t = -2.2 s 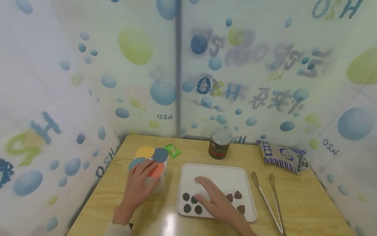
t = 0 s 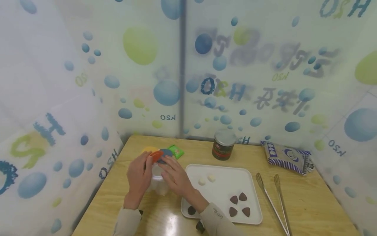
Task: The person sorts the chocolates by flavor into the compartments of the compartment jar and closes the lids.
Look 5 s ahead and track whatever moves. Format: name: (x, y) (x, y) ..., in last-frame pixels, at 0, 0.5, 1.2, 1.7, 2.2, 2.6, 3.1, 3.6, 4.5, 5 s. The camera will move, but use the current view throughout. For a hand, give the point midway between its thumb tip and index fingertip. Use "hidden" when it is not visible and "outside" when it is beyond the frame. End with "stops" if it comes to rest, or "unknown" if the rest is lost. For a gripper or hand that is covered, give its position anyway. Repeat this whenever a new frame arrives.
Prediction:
metal tongs: (274, 203) (274, 203) (274, 203) (274, 203) (273, 199) (273, 198) (272, 191) (260, 200) (257, 205) (257, 199)
right hand: (158, 169) (157, 169) (190, 173) (239, 179) (275, 194) (273, 207) (272, 198) (261, 207) (260, 214) (258, 208)

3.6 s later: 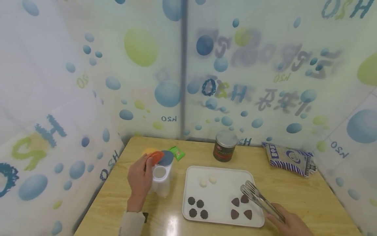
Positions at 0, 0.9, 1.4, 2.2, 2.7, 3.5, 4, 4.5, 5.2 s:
metal tongs: (262, 202) (259, 207) (259, 201) (259, 208) (255, 200) (237, 190) (236, 191) (232, 184) (189, 179)
brown triangular chocolate: (244, 199) (244, 196) (241, 198) (241, 197) (241, 186) (223, 180) (223, 180) (219, 172) (176, 167)
right hand: (263, 209) (262, 216) (260, 211) (261, 218) (258, 209) (241, 199) (238, 197) (236, 191) (198, 185)

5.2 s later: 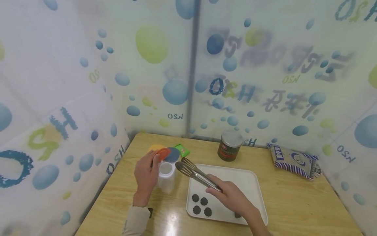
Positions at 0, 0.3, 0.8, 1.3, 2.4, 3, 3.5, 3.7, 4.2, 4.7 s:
metal tongs: (199, 176) (189, 174) (189, 177) (203, 186) (258, 209) hidden hidden hidden (260, 207) (233, 189)
brown triangular chocolate: (182, 165) (172, 164) hidden hidden hidden hidden hidden hidden hidden hidden
brown triangular chocolate: (252, 214) (252, 214) (252, 214) (252, 214) (252, 214) (252, 214) (248, 203) (247, 199) (244, 190) (218, 176)
right hand: (204, 182) (193, 181) (192, 185) (207, 195) (261, 223) unknown

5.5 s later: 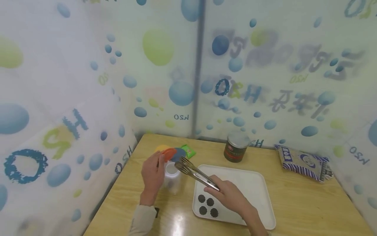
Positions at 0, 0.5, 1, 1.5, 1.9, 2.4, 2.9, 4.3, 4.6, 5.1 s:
metal tongs: (197, 174) (191, 176) (194, 180) (209, 186) (236, 196) (260, 207) (261, 211) (262, 211) (261, 207) (247, 196)
brown triangular chocolate: (244, 201) (244, 201) (244, 201) (244, 201) (244, 201) (244, 201) (246, 196) (247, 195) (246, 192) (233, 182)
right hand: (204, 188) (195, 187) (198, 190) (215, 198) (240, 212) (263, 223) (265, 228) (267, 228) (265, 225) (255, 214)

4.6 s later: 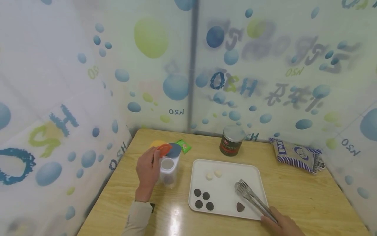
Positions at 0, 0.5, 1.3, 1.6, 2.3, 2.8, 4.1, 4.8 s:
metal tongs: (256, 201) (243, 190) (206, 173) (193, 170) (186, 171) (190, 177) (255, 208) (253, 216)
brown triangular chocolate: (241, 186) (228, 177) (190, 162) (176, 159) hidden hidden hidden hidden
right hand: (260, 217) (250, 207) (213, 189) (201, 184) (195, 186) (200, 189) (260, 226) (258, 233)

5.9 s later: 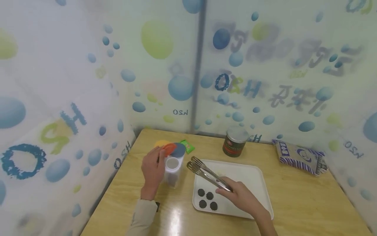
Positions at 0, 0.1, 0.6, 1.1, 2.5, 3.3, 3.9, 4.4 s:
orange flip lid of the compartment jar: (169, 149) (170, 149) (170, 149) (170, 149) (170, 149) (173, 162) stops
metal tongs: (210, 176) (201, 172) (190, 170) (195, 175) (296, 201) (287, 191) (296, 207) (296, 207)
brown triangular chocolate: (193, 164) (185, 162) (174, 161) hidden hidden hidden hidden hidden
left hand: (161, 150) (161, 150) (161, 149) (161, 149) (161, 149) (162, 152) (163, 153) (165, 156)
right hand: (213, 188) (206, 184) (195, 182) (200, 184) (302, 215) (281, 191) (185, 163) (177, 153)

